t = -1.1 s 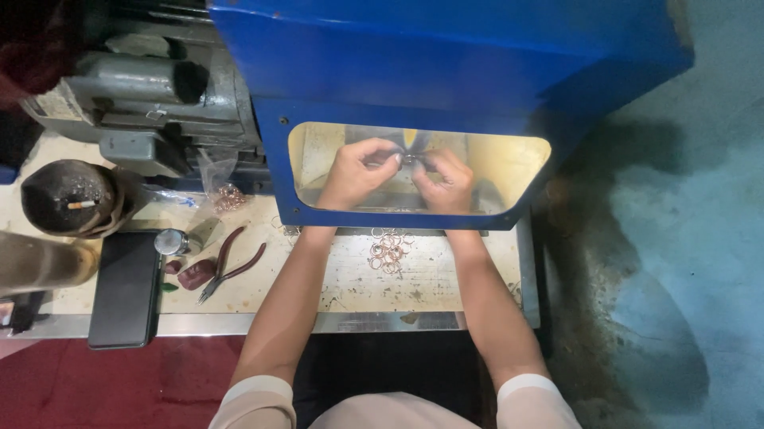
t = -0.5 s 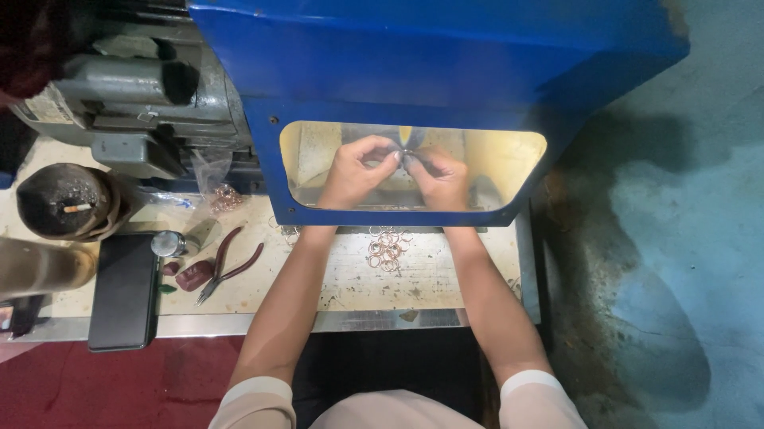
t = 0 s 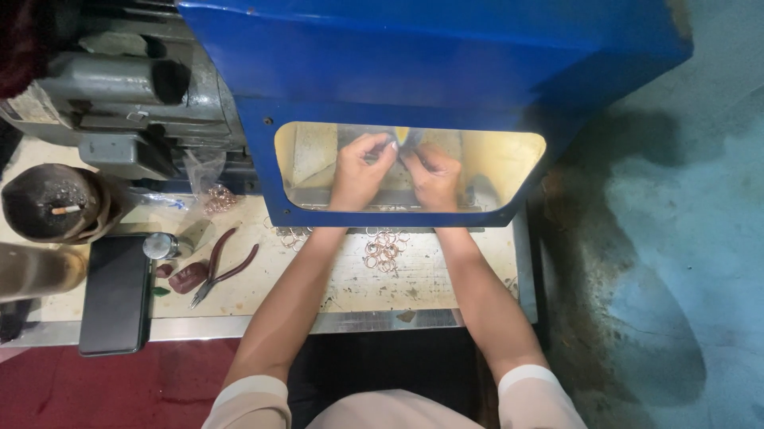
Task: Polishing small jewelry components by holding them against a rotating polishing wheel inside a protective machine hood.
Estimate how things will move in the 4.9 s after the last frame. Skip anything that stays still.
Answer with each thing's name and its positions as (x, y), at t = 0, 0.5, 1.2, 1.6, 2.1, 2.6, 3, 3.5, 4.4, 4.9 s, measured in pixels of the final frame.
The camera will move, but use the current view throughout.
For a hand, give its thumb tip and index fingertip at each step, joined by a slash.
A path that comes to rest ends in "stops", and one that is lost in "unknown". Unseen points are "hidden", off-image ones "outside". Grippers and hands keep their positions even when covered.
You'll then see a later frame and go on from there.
left hand: (399, 147)/(398, 139) (399, 149)/(400, 142) (392, 154)/(393, 148) (395, 150)/(394, 143) (398, 147)/(397, 141) (400, 163)/(399, 152) (400, 154)/(400, 148) (394, 147)/(395, 140) (398, 146)/(402, 140) (401, 154)/(401, 146)

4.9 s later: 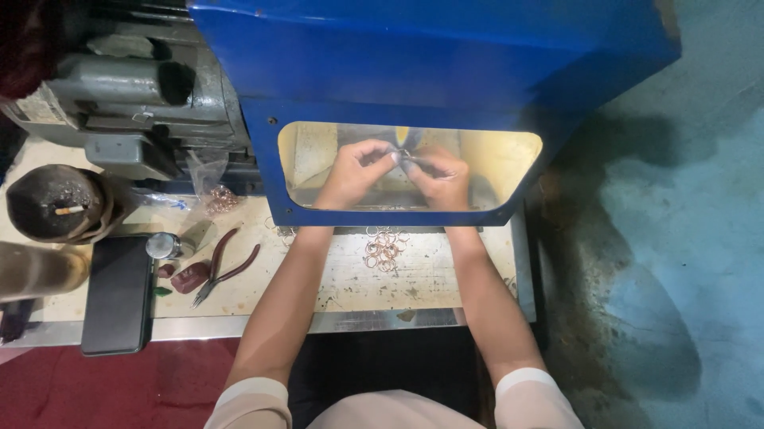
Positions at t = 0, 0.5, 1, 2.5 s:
left hand: (400, 154)/(400, 146) (397, 149)/(398, 142) (369, 137)/(368, 130) (367, 135)/(375, 134)
right hand: (403, 164)/(407, 162) (401, 153)/(404, 158) (389, 167)/(391, 160) (375, 214)/(383, 217)

